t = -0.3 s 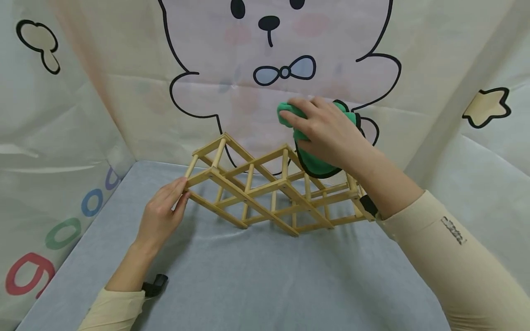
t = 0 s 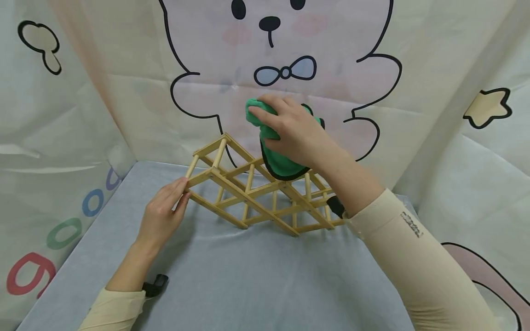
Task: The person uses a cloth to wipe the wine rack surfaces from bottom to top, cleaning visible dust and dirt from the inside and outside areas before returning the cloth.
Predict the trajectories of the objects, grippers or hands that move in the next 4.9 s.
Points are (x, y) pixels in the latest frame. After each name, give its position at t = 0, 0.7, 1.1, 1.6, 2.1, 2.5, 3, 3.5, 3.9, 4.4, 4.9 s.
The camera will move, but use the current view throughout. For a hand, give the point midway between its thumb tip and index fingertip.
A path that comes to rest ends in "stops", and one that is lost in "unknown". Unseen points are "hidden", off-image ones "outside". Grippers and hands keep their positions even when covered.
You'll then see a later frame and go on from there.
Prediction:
green cloth with black trim: (282, 138) (262, 158) (264, 160) (262, 158) (265, 159) (267, 145) (317, 128) (360, 143) (390, 161) (416, 187) (423, 215)
left hand: (190, 189) (190, 189) (190, 188) (190, 189) (190, 189) (190, 188) (190, 189) (190, 188) (193, 183) (217, 172) (264, 179)
right hand: (260, 124) (239, 153) (241, 160) (240, 156) (241, 159) (244, 135) (293, 111) (346, 127) (375, 145) (406, 170) (412, 196)

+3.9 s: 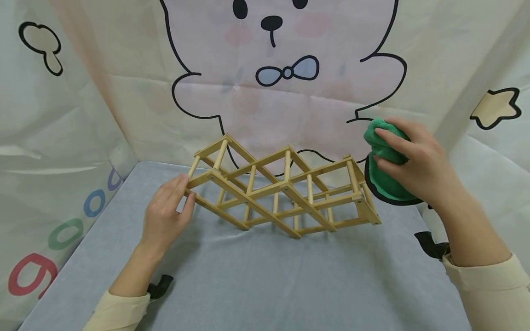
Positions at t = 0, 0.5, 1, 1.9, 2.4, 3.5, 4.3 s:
wooden lattice wine rack: (280, 188) (280, 188) (280, 188) (280, 188) (281, 189) (275, 195) (274, 197)
green cloth with black trim: (394, 163) (421, 190) (428, 218) (426, 246) (426, 249) (424, 252) (405, 263)
left hand: (194, 185) (218, 174) (265, 181) (297, 186) (298, 188) (269, 186) (262, 184)
right hand: (378, 147) (410, 173) (417, 199) (415, 226) (417, 229) (414, 231) (397, 247)

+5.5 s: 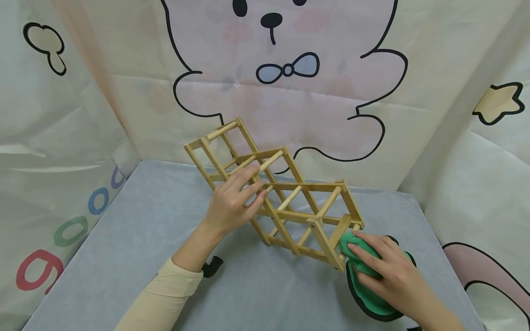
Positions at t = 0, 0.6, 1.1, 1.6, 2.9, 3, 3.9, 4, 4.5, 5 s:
green cloth with black trim: (374, 275) (384, 259) (382, 241) (371, 223) (363, 263) (366, 267) (379, 280) (381, 275) (388, 260) (401, 255)
left hand: (267, 188) (268, 188) (268, 189) (267, 189) (267, 188) (267, 188) (267, 188) (268, 188) (270, 179) (281, 168)
right hand: (356, 259) (367, 241) (363, 218) (358, 200) (336, 242) (337, 248) (355, 260) (358, 255) (367, 242) (379, 237)

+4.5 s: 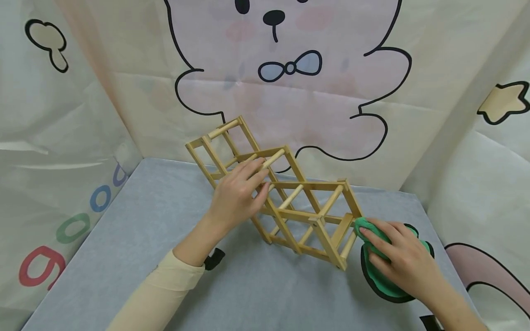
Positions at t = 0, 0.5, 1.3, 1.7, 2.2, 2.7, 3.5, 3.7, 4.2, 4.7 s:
wooden lattice wine rack: (274, 192) (274, 192) (275, 193) (276, 194) (280, 202) (282, 208) (286, 216) (284, 217) (280, 215) (281, 206)
green cloth with black trim: (391, 260) (404, 256) (415, 251) (417, 251) (420, 253) (423, 255) (424, 257) stops
left hand: (271, 177) (283, 167) (275, 166) (275, 169) (284, 170) (293, 173) (306, 180) stops
right hand: (369, 242) (382, 237) (397, 231) (400, 231) (405, 233) (408, 235) (409, 236) stops

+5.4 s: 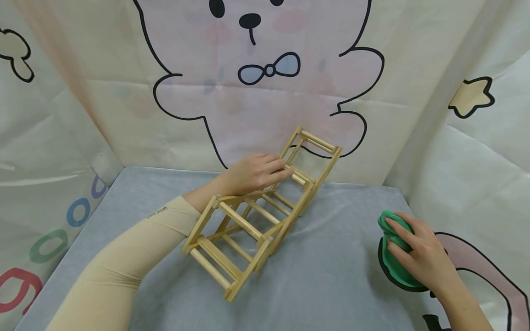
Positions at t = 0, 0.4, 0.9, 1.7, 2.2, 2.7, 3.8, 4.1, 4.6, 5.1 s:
wooden lattice wine rack: (266, 205) (267, 206) (267, 206) (268, 206) (268, 204) (263, 193) (261, 187) stops
left hand: (291, 171) (265, 157) (231, 189) (242, 214) (242, 213) (222, 189) (211, 178) (228, 196) (231, 198) (222, 197)
right hand: (393, 232) (395, 232) (393, 233) (390, 235) (391, 236) (389, 235) (388, 236) (386, 235) stops

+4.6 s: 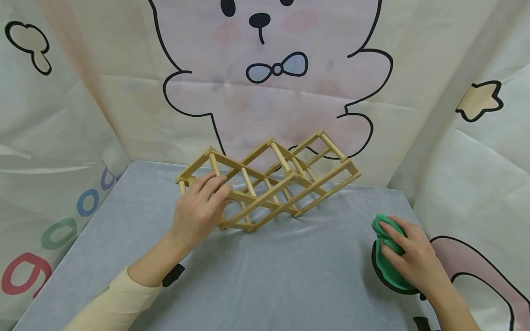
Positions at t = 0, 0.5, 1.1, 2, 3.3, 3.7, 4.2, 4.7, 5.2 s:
wooden lattice wine rack: (266, 184) (269, 185) (277, 186) (284, 189) stops
green cloth with black trim: (399, 254) (399, 254) (399, 255) (396, 256) (371, 261) (354, 262) (333, 261) (327, 259) (321, 255)
left hand: (236, 193) (228, 192) (222, 183) (231, 183) (192, 198) stops
right hand: (386, 236) (386, 235) (385, 236) (383, 237) (355, 243) (334, 247) (313, 248) (306, 247) (298, 240)

